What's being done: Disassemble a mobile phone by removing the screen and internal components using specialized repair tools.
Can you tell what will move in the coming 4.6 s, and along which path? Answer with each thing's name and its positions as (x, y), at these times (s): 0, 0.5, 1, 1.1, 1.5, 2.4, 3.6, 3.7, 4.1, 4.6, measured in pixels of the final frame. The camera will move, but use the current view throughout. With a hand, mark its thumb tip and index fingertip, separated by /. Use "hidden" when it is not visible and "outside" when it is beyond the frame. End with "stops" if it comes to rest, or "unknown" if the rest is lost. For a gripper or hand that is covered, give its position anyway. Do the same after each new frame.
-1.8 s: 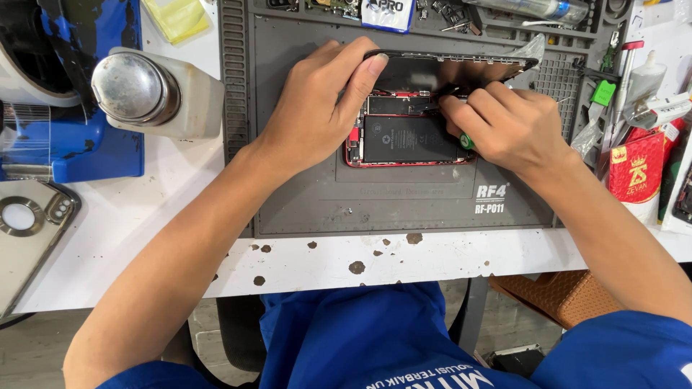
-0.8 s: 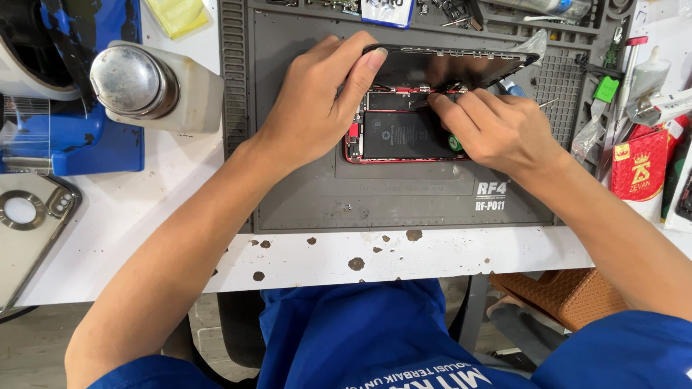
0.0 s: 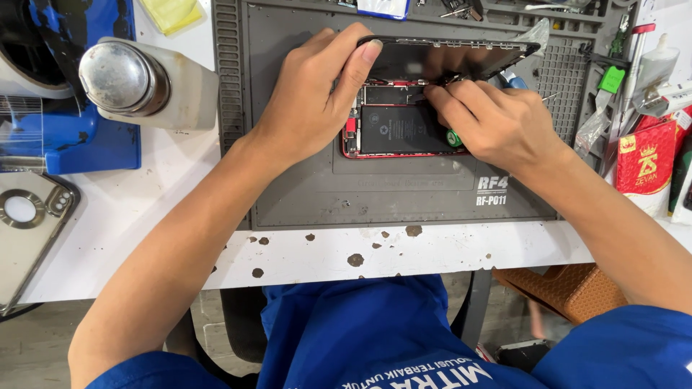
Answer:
green-capped precision screwdriver: (456, 136) (456, 138) (456, 137) (459, 134) (469, 135) (555, 106) (563, 153) (564, 147) (565, 133) (558, 126)
small metal connector bracket: (416, 97) (416, 97) (416, 97) (416, 97) (417, 101) (489, 83) (520, 102) (521, 102) (522, 106) (516, 106)
left hand: (369, 50)/(358, 73) (369, 50)/(355, 73) (369, 51)/(354, 74) (368, 52)/(354, 75) (369, 53)/(355, 76) (372, 47)/(361, 76) (375, 54)/(374, 72) (374, 54)/(375, 71) (373, 49)/(370, 69) (374, 47)/(369, 67)
right hand: (452, 89)/(436, 89) (451, 89)/(436, 89) (445, 89)/(441, 90) (455, 86)/(440, 89) (458, 85)/(439, 86) (502, 80)/(496, 76) (530, 110)/(525, 107) (530, 109)/(525, 106) (530, 107)/(524, 105) (524, 106)/(519, 103)

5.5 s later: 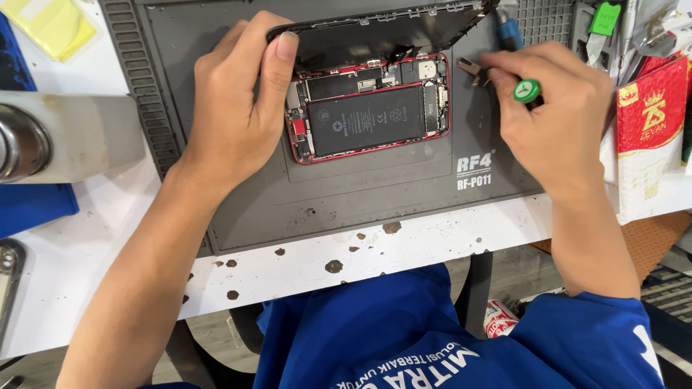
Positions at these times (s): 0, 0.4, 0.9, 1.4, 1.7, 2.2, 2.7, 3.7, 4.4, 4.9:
black phone screen with silver backplate: (378, 36) (377, 38) (381, 44) (384, 46) (385, 48) (386, 49) (386, 49) (381, 44) (377, 47) (375, 46)
green-capped precision screwdriver: (527, 92) (446, 130) (432, 113) (427, 116) (425, 114) (421, 121) (421, 119) (452, 113) (579, 86) (505, 54)
left hand: (283, 40)/(293, 61) (284, 42)/(294, 64) (290, 50)/(300, 71) (292, 53)/(305, 68) (293, 52)/(305, 66) (294, 52)/(291, 79) (294, 52)/(292, 79) (292, 50)/(289, 75) (286, 44)/(301, 50) (281, 45)/(282, 69)
right hand: (499, 66)/(487, 59) (407, 97)/(409, 88) (393, 93)/(398, 93) (398, 85)/(402, 92) (400, 81)/(402, 85) (390, 89)/(390, 84) (399, 82)/(396, 95) (411, 76)/(412, 71) (534, 44)/(535, 45) (475, 59)/(478, 71)

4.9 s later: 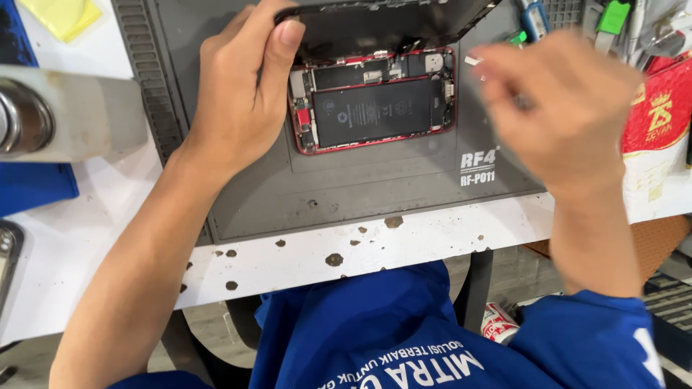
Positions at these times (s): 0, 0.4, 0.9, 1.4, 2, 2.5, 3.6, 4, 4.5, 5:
black phone screen with silver backplate: (384, 26) (390, 24) (388, 24) (388, 23) (392, 24) (399, 21) (387, 23) (390, 21) (377, 10) outside
left hand: (287, 21)/(287, 49) (292, 23)/(287, 58) (293, 25)/(273, 67) (292, 23)/(276, 63) (294, 27)/(277, 65) (289, 28)/(285, 60) (294, 25)/(316, 46) (301, 22)/(296, 57) (288, 9)/(277, 52) (335, 87)/(328, 16)
right hand: (487, 45)/(489, 58) (424, 45)/(412, 65) (432, 31)/(417, 59) (421, 48)/(413, 60) (447, 76)/(441, 77) (423, 53)/(415, 67) (447, 58)/(438, 54) (532, 11)/outside (489, 7)/(480, 13) outside

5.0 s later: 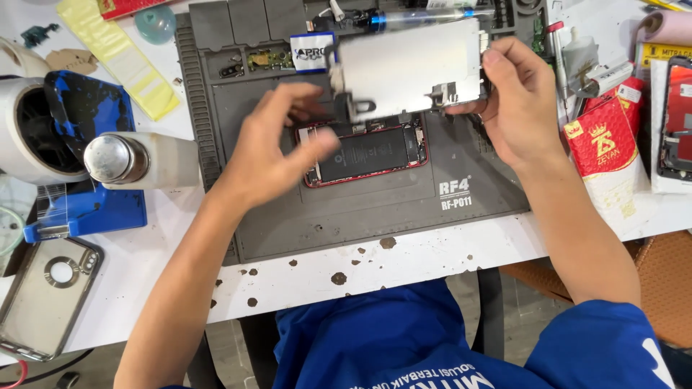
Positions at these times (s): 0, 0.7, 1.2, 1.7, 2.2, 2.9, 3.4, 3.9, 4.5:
black phone screen with silver backplate: (409, 68) (434, 102) (415, 155) (389, 149) (383, 150) (394, 138) stops
open red phone body: (362, 150) (344, 185) (317, 171) (318, 165) (318, 168) (329, 163) (312, 161) (282, 158) (269, 157)
replacement screen with red backing: (679, 119) (679, 119) (679, 119) (679, 119) (679, 119) (679, 119) outside (435, 153) (319, 146)
left hand: (325, 138)/(320, 95) (309, 212)/(338, 138) (300, 174)/(346, 158) (297, 143)/(330, 132) (313, 160)/(288, 131) (324, 160)/(283, 113) (345, 153)/(272, 101) (314, 148)/(243, 105) (296, 187)/(236, 107)
right hand: (486, 52)/(479, 69) (484, 151)/(463, 88) (435, 206)/(448, 150) (396, 218)/(426, 164) (400, 220)/(429, 178) (660, 144)/outside (681, 134)/outside (418, 193)/(507, 132) (300, 183)/(368, 110)

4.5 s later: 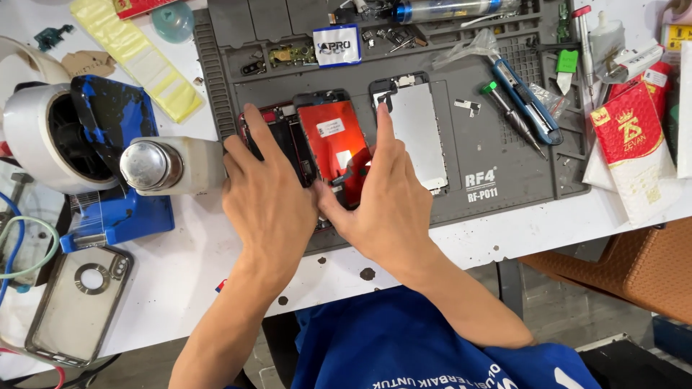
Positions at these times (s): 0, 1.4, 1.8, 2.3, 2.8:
black phone screen with silver backplate: (413, 132) (413, 132) (413, 132) (427, 136) (423, 141)
open red phone body: (283, 162) (294, 170) (301, 170) stops
replacement screen with red backing: (336, 149) (362, 146) (365, 148) (371, 148) (368, 153)
left hand: (310, 190)/(248, 111) (319, 152)/(252, 106) (302, 142)/(260, 103) (348, 132)/(345, 107) (342, 137)/(335, 106)
right hand: (317, 188)/(387, 110) (339, 185)/(399, 119) (448, 156)/(484, 124) (427, 165)/(455, 129) (468, 118)/(478, 101)

